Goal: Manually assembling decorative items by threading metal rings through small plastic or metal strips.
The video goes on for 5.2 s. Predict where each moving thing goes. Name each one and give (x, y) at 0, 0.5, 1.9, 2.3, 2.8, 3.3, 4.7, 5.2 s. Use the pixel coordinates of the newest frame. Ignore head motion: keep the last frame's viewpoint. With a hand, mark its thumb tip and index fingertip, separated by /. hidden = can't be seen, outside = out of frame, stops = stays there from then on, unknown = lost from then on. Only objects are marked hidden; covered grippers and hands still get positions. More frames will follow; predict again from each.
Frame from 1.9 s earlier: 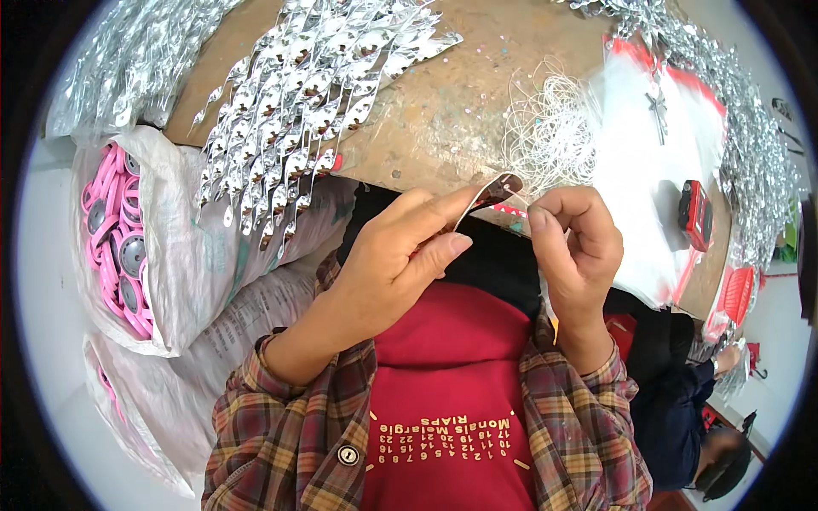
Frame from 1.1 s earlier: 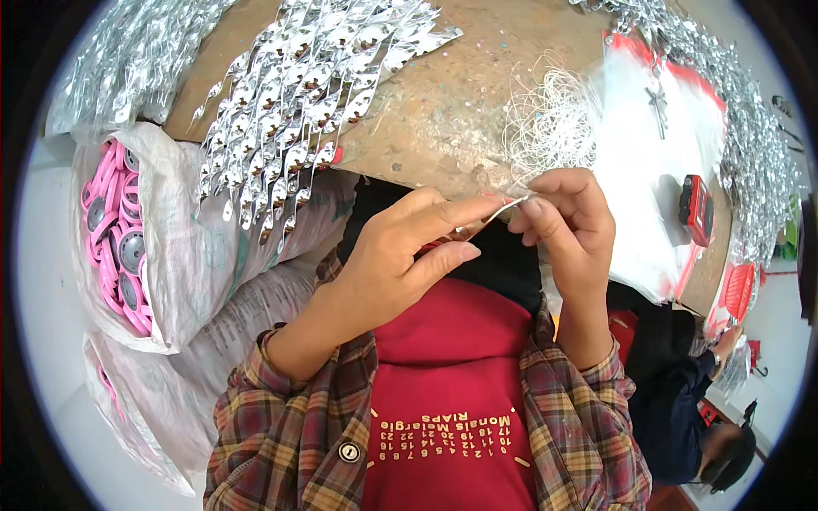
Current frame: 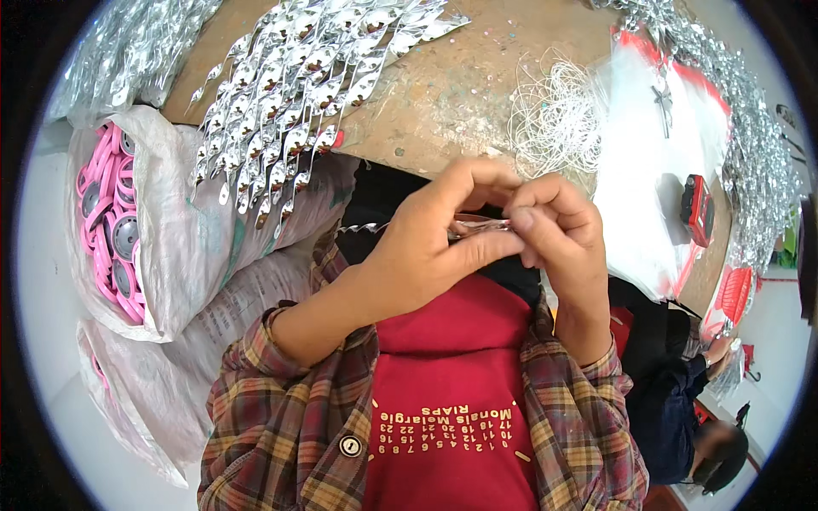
twisted silver strip: (470, 227) (399, 231) (417, 241) (351, 218) stops
thin white string: (504, 225) (479, 211) (499, 214) (487, 209) (488, 216) (485, 209) (491, 223) (489, 218)
left hand: (508, 229)/(513, 207) (402, 241)/(424, 218) (464, 232)/(467, 226) (464, 220)/(462, 219) (466, 216)/(475, 205) (464, 214)/(467, 204) (471, 220)/(475, 215) (471, 222)/(476, 218)
right hand: (520, 209)/(515, 211) (531, 186)/(525, 188) (528, 195)/(522, 182) (520, 217)/(520, 197) (494, 221)/(494, 209) (491, 221)/(492, 213) (502, 219)/(509, 211) (528, 192)/(527, 192)

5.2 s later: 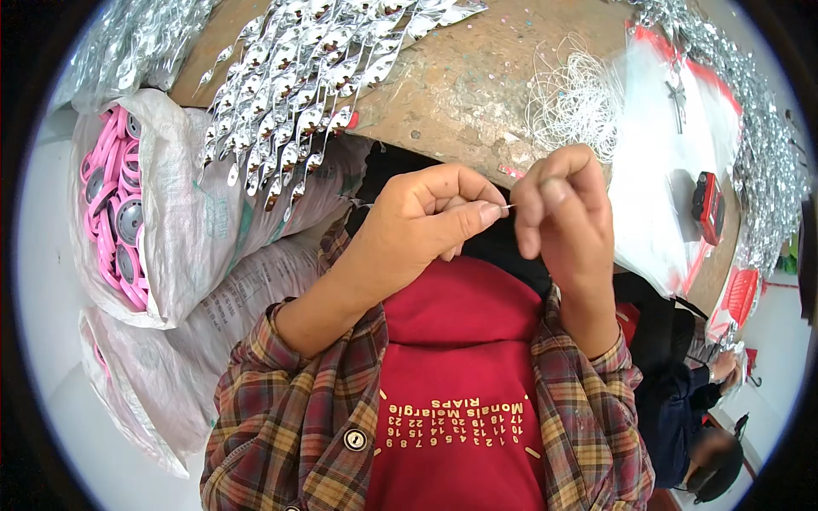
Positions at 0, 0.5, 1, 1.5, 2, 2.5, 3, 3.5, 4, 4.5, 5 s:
twisted silver strip: (362, 203) (492, 231) (326, 1) hidden hidden hidden hidden hidden hidden hidden hidden
twisted silver strip: hidden hidden hidden (686, 73) (686, 130) (393, 272) (440, 152) (480, 170) (479, 167) (491, 163) (490, 189)
thin white string: (509, 206) (553, 211) hidden hidden hidden hidden hidden hidden hidden hidden hidden
thin white string: hidden hidden hidden hidden hidden hidden hidden (521, 197) (507, 175) (558, 201) (554, 184)
left hand: (491, 209)/(495, 206) (475, 239)/(488, 219) (335, 6)/outside (352, 75)/(357, 26) (430, 158)/(446, 124) (503, 316)/(548, 277) (435, 203)/(435, 170) (502, 209)/(499, 208) (490, 196)/(489, 196) (472, 200)/(475, 177) (478, 225)/(478, 186)
right hand: (550, 181)/(548, 181) (705, 165)/(706, 152) (661, 153)/(658, 133) (693, 95)/(699, 89) (690, 160)/(696, 144) (589, 245)/(593, 241) (556, 161)/(556, 159) (546, 202)/(549, 201) (503, 201)/(505, 185) (568, 201)/(572, 198) (567, 194)/(569, 193)

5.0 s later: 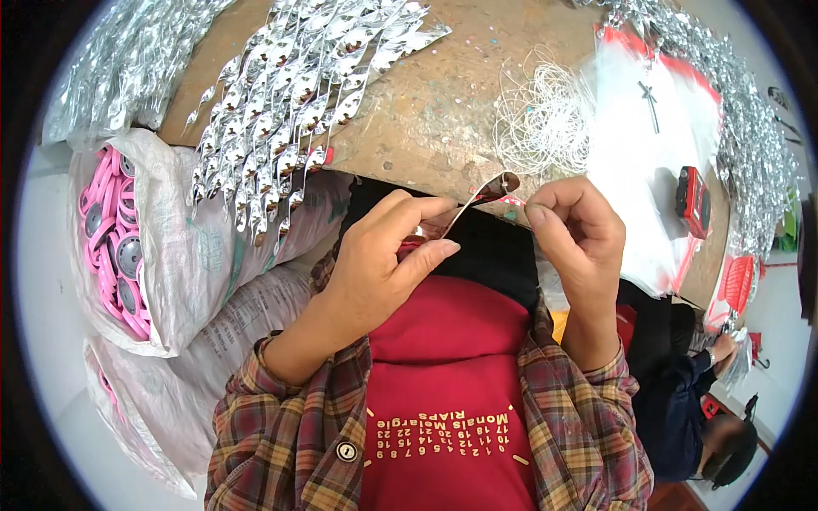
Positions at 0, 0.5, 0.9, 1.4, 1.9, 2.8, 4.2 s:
twisted silver strip: (460, 212) (455, 219) (451, 214) (451, 214) (452, 215) (492, 243) (424, 243)
thin white string: (521, 202) (520, 202) (519, 202) (522, 215) (524, 214) (509, 240) (487, 218)
right hand: (534, 210)/(537, 209) (531, 212)/(536, 209) (530, 211)/(532, 206) (528, 208)/(531, 204) (534, 209)/(536, 204) (509, 241)/(509, 228) (544, 188)/(533, 191)

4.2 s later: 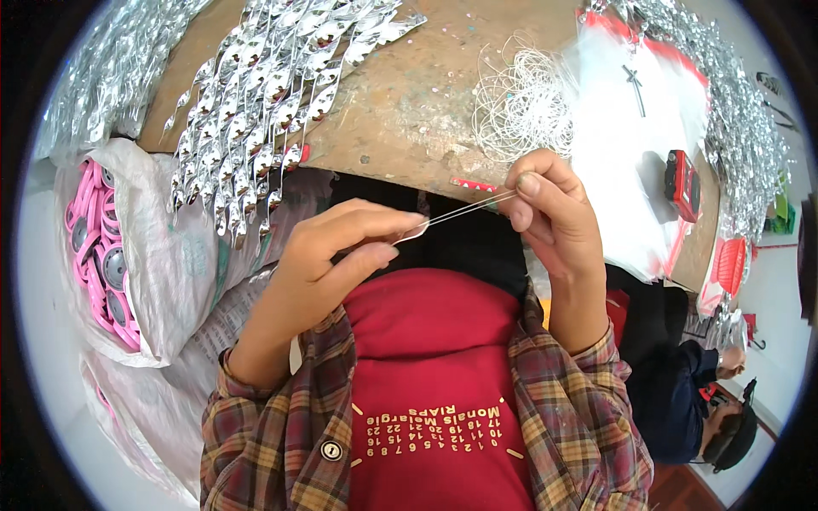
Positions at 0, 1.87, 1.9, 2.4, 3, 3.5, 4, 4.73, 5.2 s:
twisted silver strip: (404, 236) (326, 238) (325, 237) (317, 240) (324, 242) (406, 270) (402, 271) (314, 246) (383, 273)
thin white string: (468, 208) (463, 211) (461, 212) (461, 211) (451, 217) (453, 212) (462, 225) (470, 212) (436, 204)
left hand: (385, 252)/(412, 224) (439, 224)/(442, 216) (437, 224)/(438, 214) (435, 217)/(444, 207) (442, 228)/(442, 222) (435, 212)/(447, 218) (439, 225)/(446, 221) (444, 233)/(450, 221) (412, 204)/(422, 212)
right hand: (526, 174)/(515, 178) (473, 211)/(470, 201) (472, 211)/(470, 201) (468, 217)/(465, 208) (463, 219)/(462, 205) (461, 218)/(464, 204) (473, 220)/(468, 206) (496, 198)/(492, 192) (453, 211)/(450, 212)

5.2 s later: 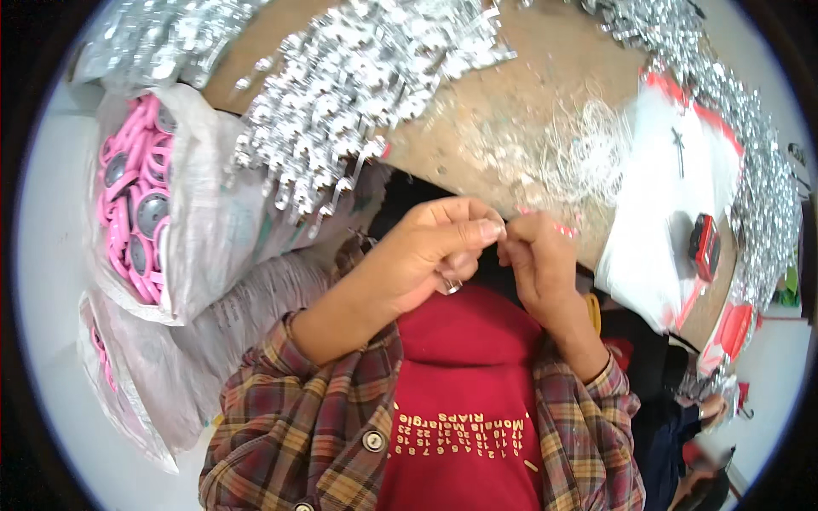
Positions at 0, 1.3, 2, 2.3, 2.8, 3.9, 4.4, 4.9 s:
twisted silver strip: hidden hidden (702, 109) (715, 184) (410, 180) (525, 207) (525, 196) (491, 160)
thin white string: hidden hidden hidden hidden hidden (552, 236) (551, 202) (517, 194)
left hand: (488, 223)/(493, 233) (478, 211)/(500, 181) (486, 247)/(499, 228) (522, 229)/(530, 212) (360, 96)/(433, 72) (536, 247)/(536, 239) (529, 230)/(529, 227) (485, 182)/(492, 168)
right hand: (513, 237)/(511, 237) (663, 165)/(666, 156) (694, 131)/(694, 124) (707, 272)/(708, 267) (577, 282)/(580, 268) (549, 253)/(554, 253) (570, 235)/(567, 223) (546, 205)/(545, 198)

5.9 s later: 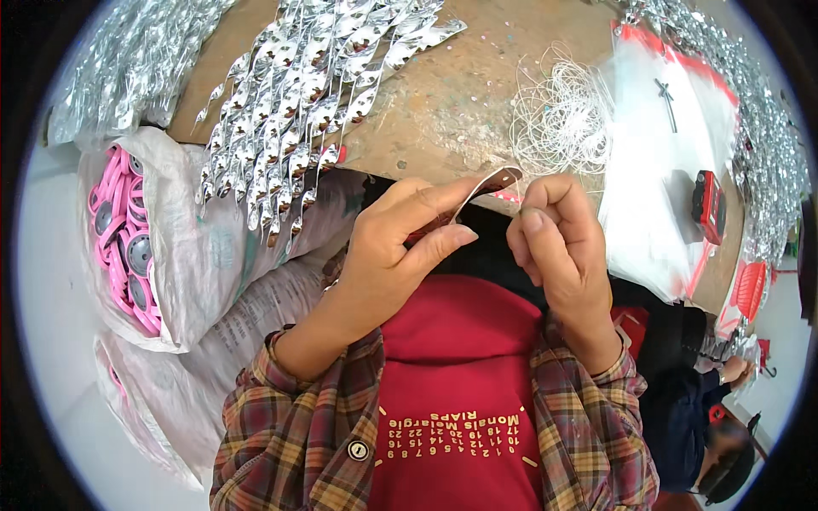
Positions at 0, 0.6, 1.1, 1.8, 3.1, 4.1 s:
twisted silver strip: (468, 199) (464, 200) (473, 206) (515, 226) (400, 250) (353, 239)
thin white string: (518, 192) (511, 203) (514, 195) (522, 224) (477, 221) (490, 217)
left hand: (466, 238)/(471, 186) (461, 233)/(470, 182) (464, 244)/(476, 190) (497, 220)/(509, 216) (404, 253)/(418, 233) (479, 226)/(477, 223)
right hand: (532, 210)/(529, 211) (527, 210)/(521, 215) (525, 196)/(524, 196) (529, 226)/(527, 213) (531, 183)/(524, 186) (505, 223)/(501, 207)

